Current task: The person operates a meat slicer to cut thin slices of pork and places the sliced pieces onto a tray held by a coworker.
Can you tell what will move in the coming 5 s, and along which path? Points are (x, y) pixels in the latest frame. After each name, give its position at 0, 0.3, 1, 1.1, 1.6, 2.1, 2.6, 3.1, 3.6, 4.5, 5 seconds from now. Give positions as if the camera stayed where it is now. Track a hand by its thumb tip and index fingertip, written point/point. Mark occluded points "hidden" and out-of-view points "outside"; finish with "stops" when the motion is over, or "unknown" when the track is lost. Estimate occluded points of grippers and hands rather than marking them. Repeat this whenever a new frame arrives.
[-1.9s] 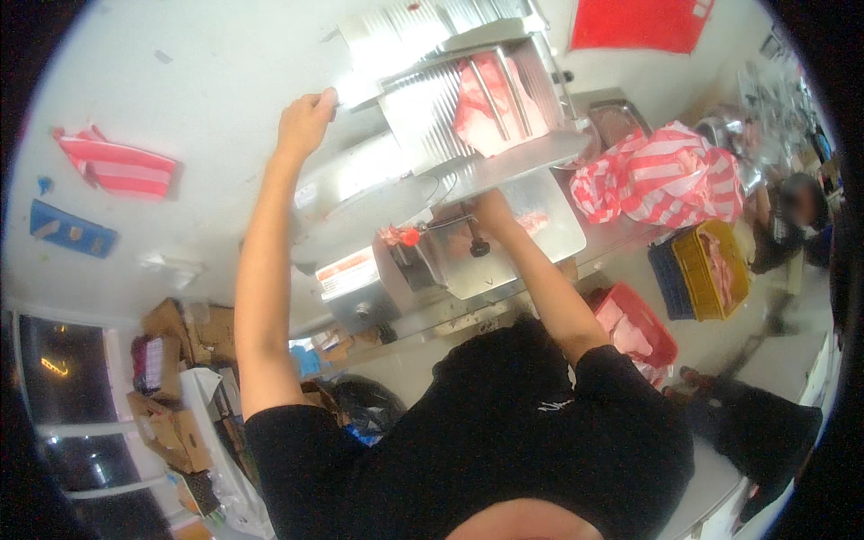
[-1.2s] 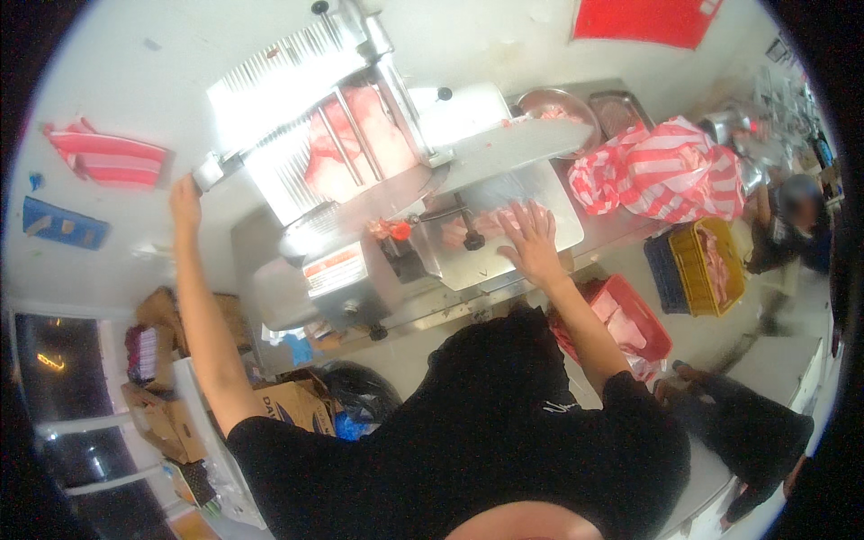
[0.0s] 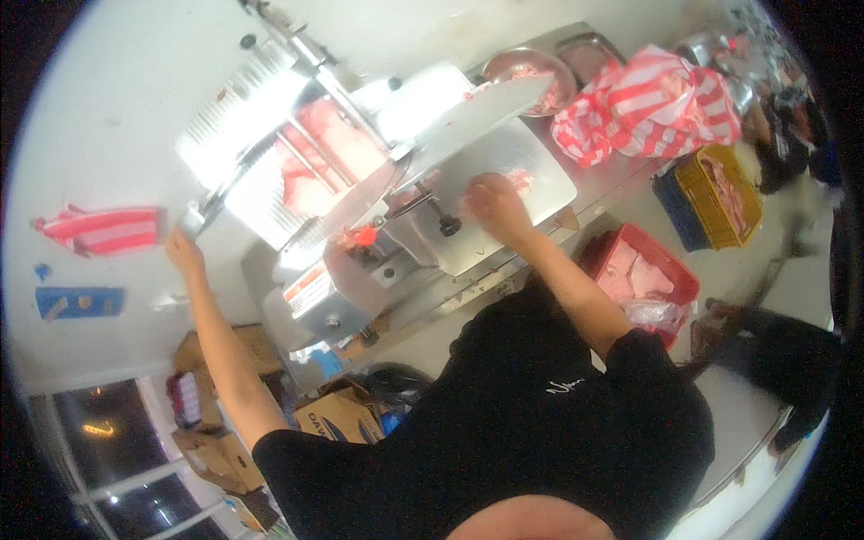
ribbed metal slicer carriage: (273, 135) (309, 94) (298, 113) (283, 128) (337, 84) (324, 98) (273, 142) (376, 52) (290, 128) (351, 66) (276, 138)
large block of pork: (328, 155) (370, 119) (359, 132) (343, 144) (400, 99) (388, 107) (329, 155) (445, 70) (347, 142) (420, 85) (335, 152)
thin pork slice: hidden hidden (501, 157) (515, 155) (502, 155) (502, 160) (503, 164) (523, 149) (484, 197) stops
left hand: (177, 231)/(178, 232) (202, 185)/(208, 193) (191, 205)/(199, 211) (184, 221)/(188, 223) (218, 165)/(223, 171) (210, 172)/(219, 180) (179, 230)/(184, 232) (265, 107)/(270, 128) (185, 214)/(190, 214) (237, 138)/(246, 154) (180, 223)/(184, 223)
right hand: (470, 209)/(462, 187) (407, 190)/(404, 177) (501, 166)/(499, 157) (518, 165)/(514, 151) (518, 166)/(503, 136) (534, 164)/(519, 135) (522, 179)/(518, 176) (546, 157)/(541, 153) (534, 192)/(516, 179) (465, 178)/(459, 169) (530, 198)/(520, 189)

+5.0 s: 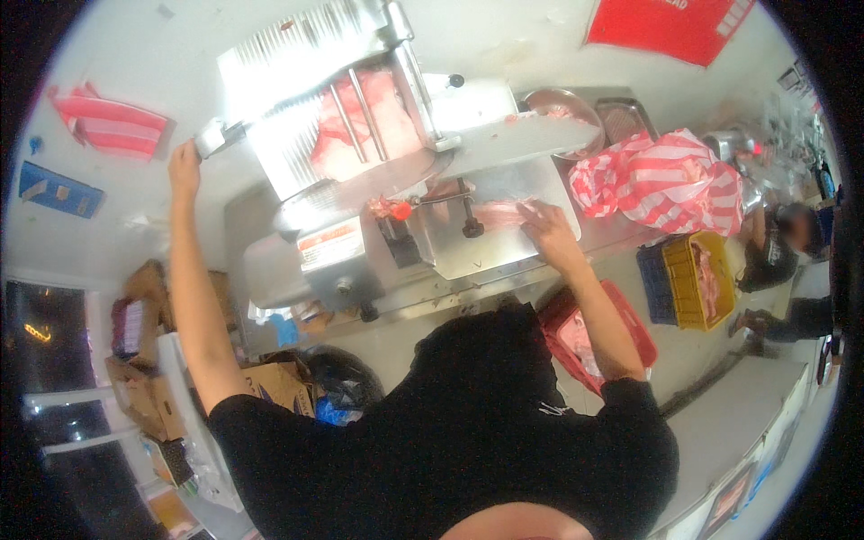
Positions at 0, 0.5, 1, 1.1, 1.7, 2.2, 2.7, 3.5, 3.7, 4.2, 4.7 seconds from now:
ribbed metal slicer carriage: (313, 92) (450, 46) (357, 77) (327, 87) (416, 52) (365, 70) (308, 91) (353, 80) (316, 89) (456, 43) (407, 57)
large block of pork: (365, 126) (498, 87) (410, 111) (380, 120) (476, 91) (420, 106) (361, 126) (409, 115) (368, 123) (497, 82) (457, 94)
thin pork slice: hidden hidden hidden hidden hidden (494, 203) (521, 213) (515, 215) (504, 220) (482, 229) (483, 227)
left hand: (189, 142)/(192, 144) (316, 62)/(309, 84) (219, 116)/(224, 126) (198, 133)/(202, 139) (290, 75)/(287, 94) (230, 108)/(237, 118) (187, 144)/(193, 143) (223, 120)/(227, 131) (208, 151)/(206, 144) (326, 62)/(319, 77) (277, 99)/(273, 96)
right hand: (538, 228)/(531, 217) (587, 213)/(581, 210) (533, 213)/(535, 189) (501, 228)/(498, 198) (435, 205)/(433, 188) (498, 199)/(488, 198) (537, 192)/(542, 196) (525, 227)/(524, 215) (507, 226)/(502, 210) (519, 224)/(514, 204) (559, 222)/(568, 198)

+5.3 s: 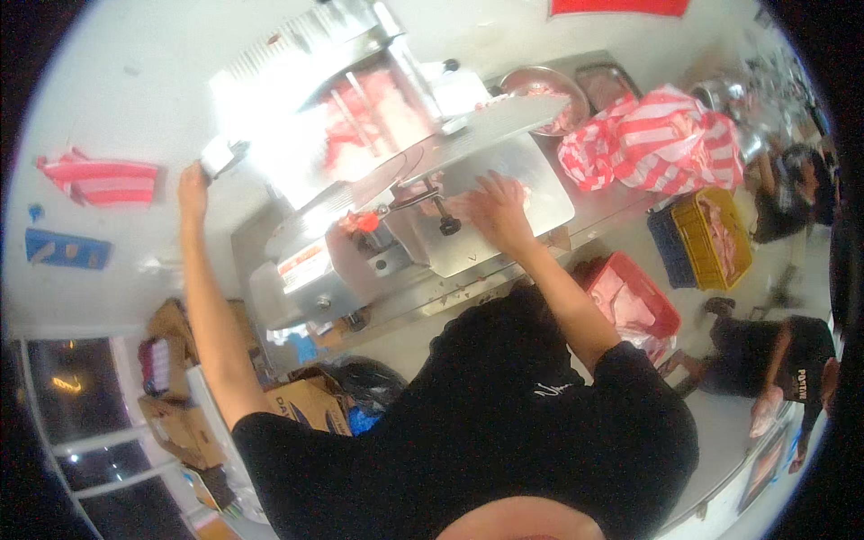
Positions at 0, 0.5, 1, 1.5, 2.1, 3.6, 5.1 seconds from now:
ribbed metal slicer carriage: (313, 97) (393, 66) (301, 116) (336, 84) stops
large block of pork: (374, 124) (451, 97) (351, 143) (393, 120) stops
thin pork slice: (475, 207) (500, 193) (500, 193) hidden hidden hidden hidden
thin pork slice: hidden hidden (523, 178) (532, 177) (519, 170) (498, 205) (513, 181)
left hand: (204, 162)/(207, 163) (272, 107)/(274, 124) (186, 187)/(185, 184) (438, 288)/(436, 284) (423, 183)/(433, 178) (445, 176)/(434, 174) (435, 225)/(439, 219)
right hand: (472, 210)/(471, 185) (440, 181)/(442, 169) (526, 164)/(519, 158) (527, 171)/(521, 169) (518, 175)/(511, 166) (485, 223)/(471, 210) (447, 201)/(439, 191)

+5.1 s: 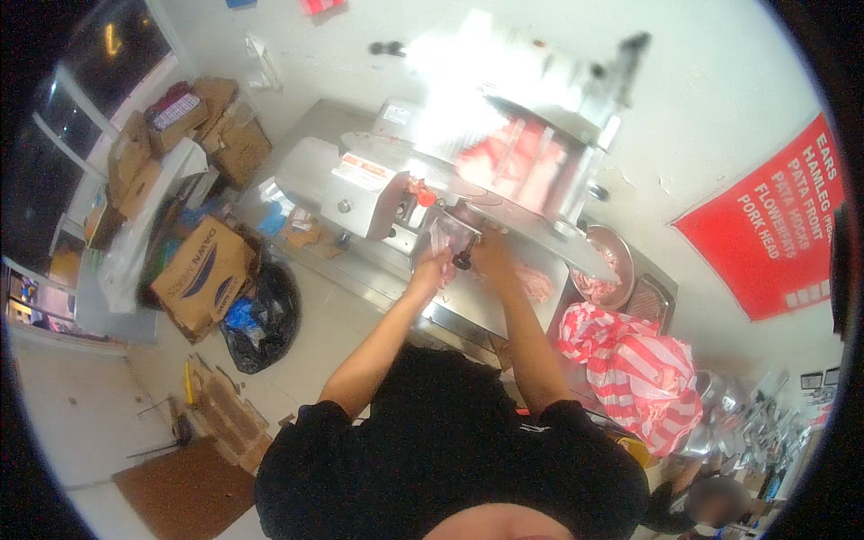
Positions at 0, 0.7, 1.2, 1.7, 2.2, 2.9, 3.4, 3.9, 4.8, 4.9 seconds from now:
thin pork slice: (441, 246) (519, 272) (533, 280) hidden hidden hidden hidden hidden hidden hidden
thin pork slice: hidden hidden (482, 265) (510, 265) (522, 277) (543, 282) hidden hidden hidden hidden
thin pork slice: hidden hidden hidden hidden hidden hidden (511, 266) (532, 270) hidden hidden
left hand: (450, 249)/(457, 248) (482, 199)/(497, 206) (477, 235)/(495, 245) (469, 181)/(478, 190) (517, 268)/(516, 249) (484, 195)/(490, 187) (498, 225)/(506, 219) (524, 266)/(529, 259) (475, 246)/(483, 252) (473, 250)/(482, 256)
right hand: (475, 244)/(478, 232) (545, 277)/(538, 264) (487, 284)/(488, 265) (518, 271)/(531, 254) (553, 276)/(561, 267) (492, 230)/(496, 223) (533, 267)/(536, 263) (538, 273)/(544, 270) (492, 242)/(492, 229) (485, 237)/(485, 223)

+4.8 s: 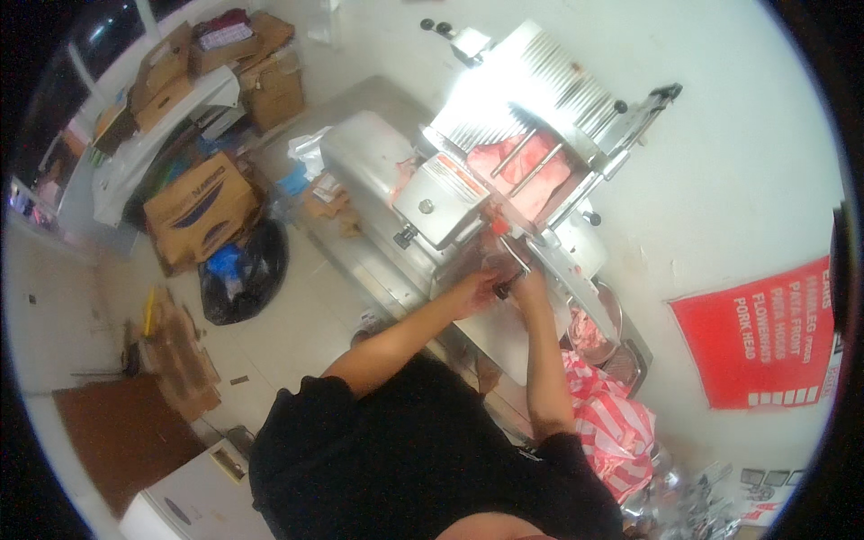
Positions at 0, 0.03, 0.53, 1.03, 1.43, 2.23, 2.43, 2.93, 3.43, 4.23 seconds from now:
thin pork slice: (494, 265) (493, 264) (499, 260) (541, 298) (526, 289) hidden hidden hidden hidden hidden
thin pork slice: hidden hidden hidden hidden hidden (530, 300) (530, 299) (549, 316) hidden hidden
thin pork slice: hidden hidden hidden hidden hidden hidden hidden (504, 285) (530, 306) (551, 316)
left hand: (494, 269)/(499, 277) (491, 272)/(497, 280) (499, 261)/(496, 259) (523, 259)/(524, 252) (514, 288)/(517, 279) (516, 236)/(527, 244) (519, 258)/(525, 265) (510, 252)/(514, 256) (520, 236)/(526, 238) (512, 258)/(522, 258)
right hand: (511, 270)/(514, 257) (506, 263)/(508, 249) (500, 251)/(505, 231) (554, 301)/(565, 292) (528, 289)/(535, 289) (553, 317)/(545, 314) (543, 306)/(541, 302) (509, 316)/(524, 288) (542, 332)/(556, 320) (513, 299)/(521, 289)

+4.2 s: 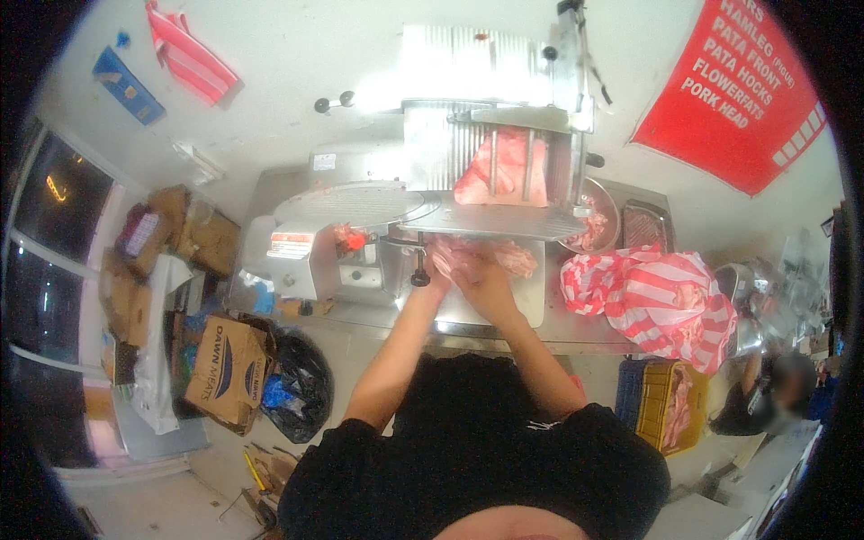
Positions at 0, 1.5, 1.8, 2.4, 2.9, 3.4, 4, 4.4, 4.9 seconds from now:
thin pork slice: (454, 259) (465, 258) (494, 249) (494, 249) (494, 249) (494, 249) (494, 249) (494, 249) hidden
thin pork slice: hidden hidden hidden (455, 258) (519, 297) (521, 264) hidden hidden hidden
left hand: (438, 236)/(448, 229) (435, 189)/(447, 189) (427, 230)/(438, 230) (425, 247)/(437, 243) (432, 214)/(441, 218) (447, 251)/(464, 256) (432, 216)/(437, 216) (430, 213)/(440, 217) (457, 260)/(480, 263)
right hand: (462, 269)/(463, 255) (516, 247)/(513, 224) (474, 253)/(474, 236) (464, 256)/(463, 253) (517, 294)/(520, 287) (519, 261)/(518, 254) (454, 228)/(458, 218) (441, 249)/(446, 242) (477, 296)/(468, 277)

